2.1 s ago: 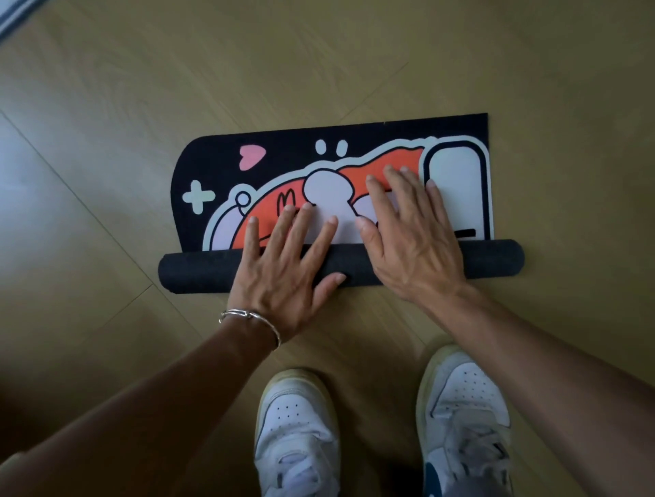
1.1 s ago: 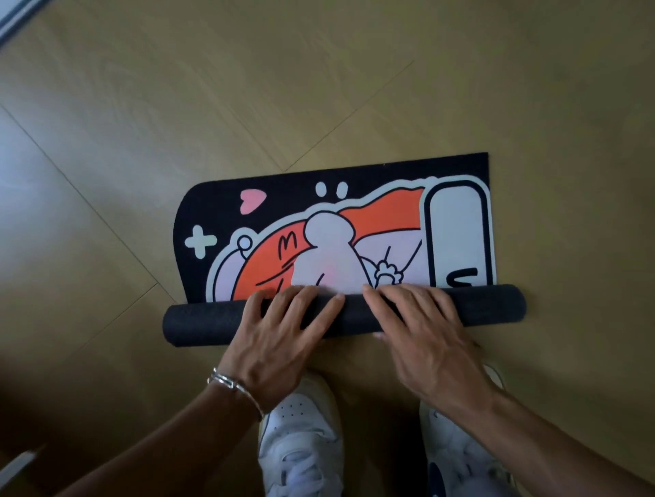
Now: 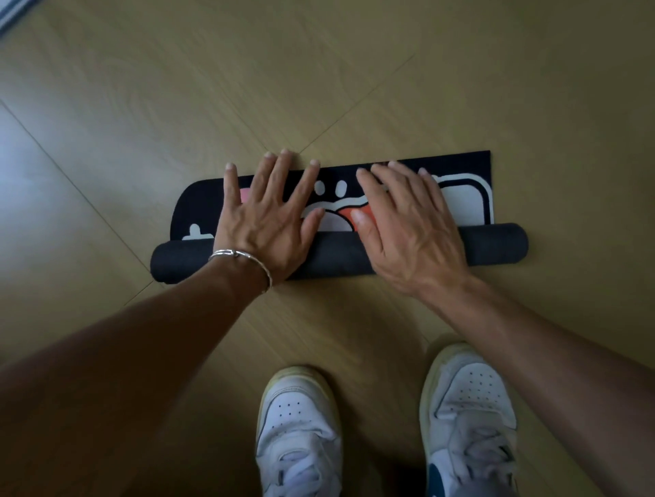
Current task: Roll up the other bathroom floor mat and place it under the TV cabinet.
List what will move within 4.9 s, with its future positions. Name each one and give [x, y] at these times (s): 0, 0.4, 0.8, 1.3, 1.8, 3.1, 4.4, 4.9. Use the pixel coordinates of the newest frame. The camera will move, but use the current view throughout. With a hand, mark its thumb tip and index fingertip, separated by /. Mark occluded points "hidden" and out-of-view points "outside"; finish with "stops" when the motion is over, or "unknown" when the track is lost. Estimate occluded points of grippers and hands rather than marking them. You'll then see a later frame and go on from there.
black cartoon bathroom mat: [340, 227] [335, 220] [333, 200] [331, 181] [334, 184] hidden hidden hidden
left hand: [319, 203]/[312, 151] [322, 190]/[302, 138] [333, 189]/[319, 136] [331, 185]/[312, 136] [326, 194]/[310, 147] unknown
right hand: [359, 205]/[368, 174] [354, 211]/[360, 179] [350, 191]/[361, 166] [341, 166]/[348, 135] [334, 173]/[344, 155] unknown

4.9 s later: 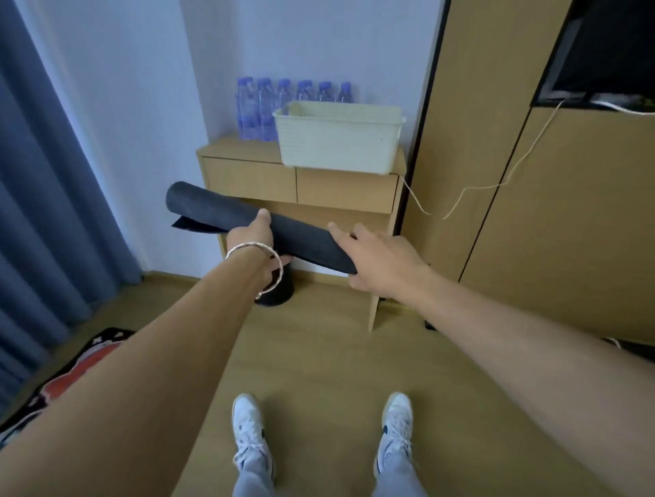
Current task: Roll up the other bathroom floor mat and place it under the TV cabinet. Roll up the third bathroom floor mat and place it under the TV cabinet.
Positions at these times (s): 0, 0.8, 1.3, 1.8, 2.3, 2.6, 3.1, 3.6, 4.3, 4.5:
black cartoon bathroom mat: [290, 237] [302, 307] [323, 295] [330, 289] stops
left hand: [268, 214]/[258, 228] [291, 302]/[288, 308] [316, 300]/[317, 300] [318, 303]/[316, 293] [309, 317]/[309, 306] [314, 336]/[315, 325] [281, 278]/[290, 270] [84, 157]/[106, 141] outside outside/[8, 261]
right hand: [350, 263]/[330, 210] [320, 312]/[313, 297] [341, 302]/[336, 288] [345, 296]/[341, 283] [339, 308]/[340, 295] [326, 338]/[330, 330] [299, 280]/[307, 284] [92, 136]/[135, 146] outside/[31, 230] [28, 268]/[60, 271]

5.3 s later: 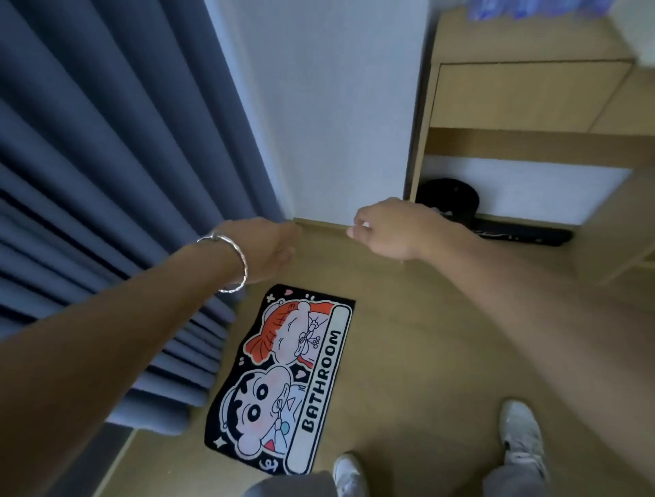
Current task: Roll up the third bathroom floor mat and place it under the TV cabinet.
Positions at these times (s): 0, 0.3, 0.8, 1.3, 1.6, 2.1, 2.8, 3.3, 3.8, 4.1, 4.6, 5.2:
black cartoon bathroom mat: [283, 377] [283, 377] [283, 377] [283, 377] [283, 377] [283, 377] [283, 377] [289, 369] [286, 366] [291, 353] [303, 343] [302, 344]
left hand: [291, 245]/[295, 233] [120, 340]/[159, 272] outside outside/[3, 417] [174, 460]/[190, 436] [231, 371]/[238, 362] [241, 448]/[245, 432] [250, 457]/[252, 436] [252, 446]/[258, 434] [275, 410]/[275, 400] [305, 421]/[310, 412] [299, 414]/[302, 412]
right hand: [349, 226]/[359, 230] [248, 306]/[284, 272] outside [96, 481]/[142, 440] [254, 421]/[264, 416] [265, 380]/[275, 378] [273, 454]/[281, 441] [265, 482]/[268, 459] [275, 452]/[270, 446] [285, 400]/[287, 402] [333, 424]/[328, 416] [322, 411]/[321, 408]

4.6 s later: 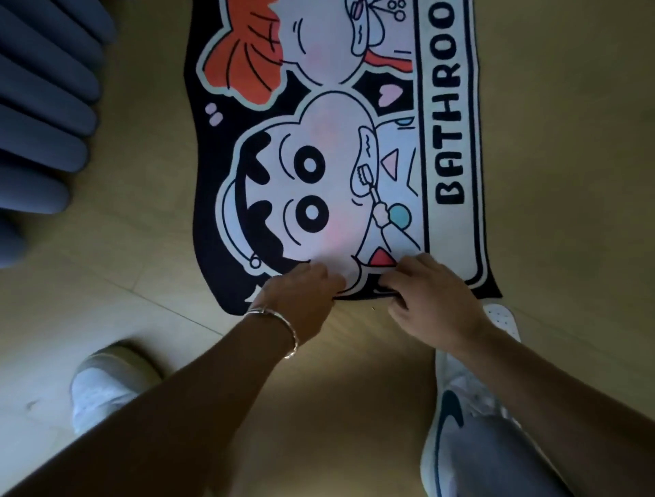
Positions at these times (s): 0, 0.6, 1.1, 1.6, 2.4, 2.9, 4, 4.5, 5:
black cartoon bathroom mat: [338, 108] [336, 110] [337, 106] [336, 101] [335, 101] [336, 95] [334, 76] [334, 67] [333, 59]
left hand: [337, 291]/[348, 272] [321, 273]/[327, 267] [311, 271]/[327, 260] [321, 251]/[325, 248] [349, 261]/[329, 220] [349, 219]/[328, 176] [358, 173]/[345, 131] [352, 149]/[342, 116] [340, 150]/[327, 108]
right hand: [397, 303]/[389, 286] [378, 273]/[376, 268] [381, 278]/[376, 265] [378, 258]/[373, 242] [354, 249]/[369, 214] [353, 199]/[364, 169] [351, 118]/[361, 88] [358, 151]/[365, 134] [350, 109]/[356, 81]

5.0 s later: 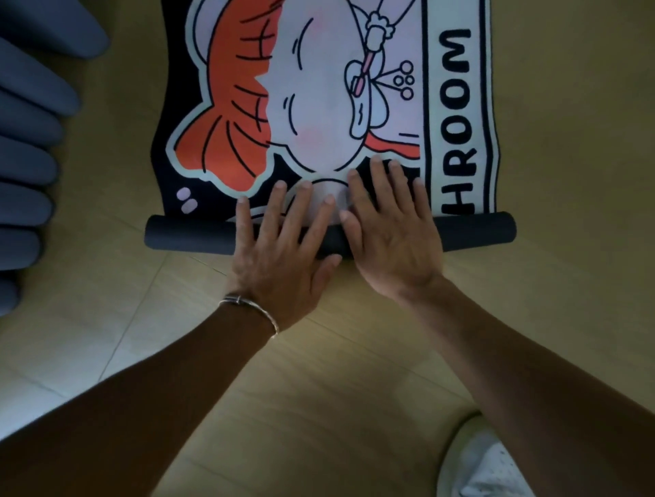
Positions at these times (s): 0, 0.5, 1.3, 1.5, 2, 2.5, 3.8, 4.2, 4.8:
black cartoon bathroom mat: [330, 128] [331, 140] [318, 185] [316, 193] [314, 187] [313, 172] [307, 139] [306, 138] [307, 241]
left hand: [333, 250]/[320, 197] [281, 266]/[316, 212] [278, 376]/[315, 316] [290, 383]/[312, 322] [326, 327]/[311, 280] [319, 268]/[296, 226] [320, 209]/[303, 155] [312, 253]/[298, 210] [299, 357]/[300, 328]
right hand: [346, 209]/[355, 166] [366, 265]/[363, 226] [370, 353]/[353, 313] [368, 356]/[355, 316] [342, 312]/[353, 271] [336, 272]/[350, 237] [347, 242]/[365, 198] [345, 236]/[354, 199] [337, 349]/[353, 320]

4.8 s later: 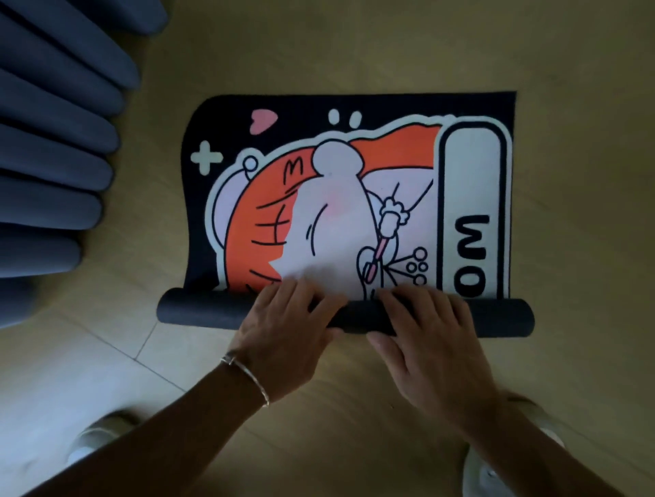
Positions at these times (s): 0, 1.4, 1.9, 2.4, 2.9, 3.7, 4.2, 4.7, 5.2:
black cartoon bathroom mat: [347, 217] [349, 173] [348, 167] [346, 208] [341, 222] [340, 187] [341, 183] [298, 239] hidden
left hand: [335, 328]/[335, 301] [353, 186]/[333, 135] [337, 232]/[331, 186] [331, 258]/[335, 228] [337, 253]/[326, 206] [343, 206]/[329, 157] [345, 203]/[332, 152] [302, 251]/[312, 209] unknown
right hand: [373, 322]/[388, 298] [374, 228]/[387, 191] [369, 197]/[378, 167] [366, 263]/[374, 228] [360, 229]/[368, 205] [360, 149]/[375, 130] [363, 165]/[378, 164] [361, 275]/[357, 221] unknown

